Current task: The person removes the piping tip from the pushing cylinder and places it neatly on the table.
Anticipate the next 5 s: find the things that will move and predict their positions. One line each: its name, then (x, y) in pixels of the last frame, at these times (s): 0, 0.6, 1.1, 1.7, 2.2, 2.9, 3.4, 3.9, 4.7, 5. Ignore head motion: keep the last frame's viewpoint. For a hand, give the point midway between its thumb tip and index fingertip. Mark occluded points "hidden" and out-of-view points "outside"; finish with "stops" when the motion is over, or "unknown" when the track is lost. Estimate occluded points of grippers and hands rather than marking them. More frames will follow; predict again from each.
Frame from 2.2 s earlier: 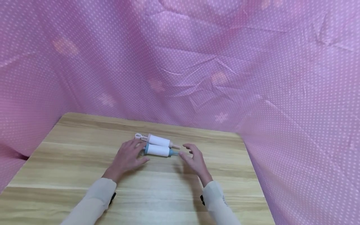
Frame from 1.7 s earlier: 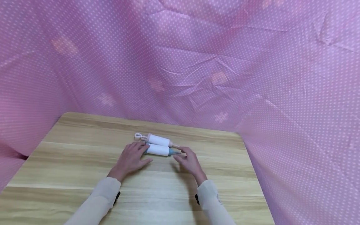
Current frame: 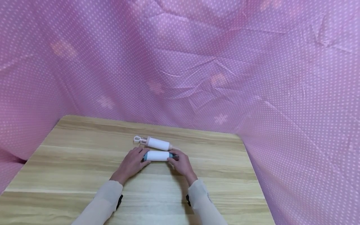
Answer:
blue piping tip: (175, 156) (178, 156) (182, 155) (183, 155) (182, 156) hidden hidden (182, 154) stops
left hand: (148, 155) (148, 155) (149, 155) (147, 153) (144, 151) (143, 148) stops
right hand: (165, 154) (169, 154) (172, 153) (174, 153) (172, 153) (170, 150) (170, 150) (169, 152) (171, 149) (171, 150)

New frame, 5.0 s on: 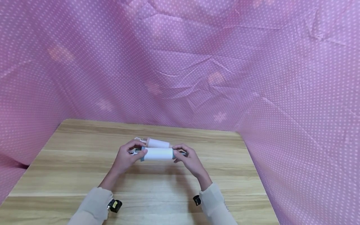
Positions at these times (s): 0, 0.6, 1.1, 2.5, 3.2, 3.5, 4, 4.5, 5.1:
white piping syringe with blue collar: (156, 154) (156, 154) (156, 154) (157, 155) (158, 156) (157, 158) (157, 157) (154, 157) (143, 157)
left hand: (143, 148) (143, 148) (144, 147) (143, 149) (147, 153) (145, 153) (146, 155) (143, 156) (134, 156)

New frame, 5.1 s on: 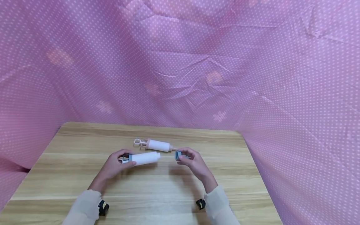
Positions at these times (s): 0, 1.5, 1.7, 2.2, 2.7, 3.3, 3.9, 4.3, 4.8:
white piping syringe with blue collar: (142, 159) (136, 162) (136, 162) (136, 162) (132, 160) stops
blue screw ring: (178, 156) (179, 156) (180, 156) (180, 156) (178, 154) (174, 155) (169, 154) stops
left hand: (133, 158) (127, 159) (127, 159) (127, 154) (143, 153) (163, 157) (167, 155) stops
right hand: (176, 154) (178, 153) (179, 154) (178, 154) (176, 153) (173, 154) (167, 153) (165, 153) (168, 157)

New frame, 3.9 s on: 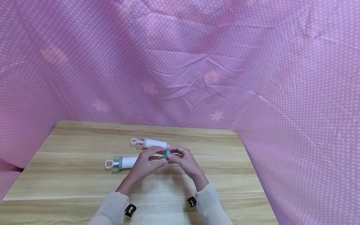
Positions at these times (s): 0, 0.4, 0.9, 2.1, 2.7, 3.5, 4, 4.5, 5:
blue piping tip: hidden hidden hidden (170, 154) (167, 151) (158, 152) stops
left hand: (164, 154) (164, 154) (164, 154) (160, 152) (159, 149) stops

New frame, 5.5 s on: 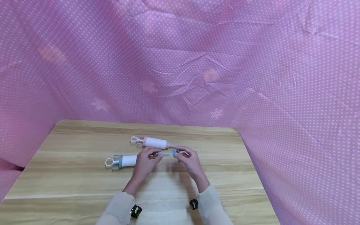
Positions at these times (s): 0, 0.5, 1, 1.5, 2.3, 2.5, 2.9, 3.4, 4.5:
blue piping tip: (163, 154) (167, 156) (169, 159) stops
blue screw ring: (175, 153) (179, 155) (183, 158) (182, 160) stops
left hand: (160, 153) (163, 155) (164, 157) (165, 158) (163, 158) (164, 158) (165, 157) (163, 147) (150, 136)
right hand: (173, 151) (177, 154) (180, 157) (178, 159) (176, 161) (176, 160) (177, 159) (181, 152) (165, 143)

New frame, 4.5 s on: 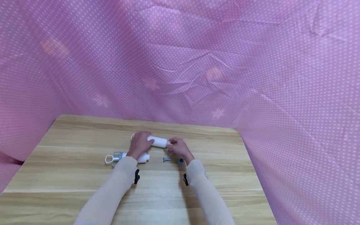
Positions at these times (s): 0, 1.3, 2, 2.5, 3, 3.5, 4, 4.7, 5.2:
left hand: (150, 136) (149, 135) (143, 136) (142, 141) stops
right hand: (165, 143) (170, 141) (170, 141) (172, 141) (171, 146) (171, 147) (171, 146) (173, 144) (170, 147)

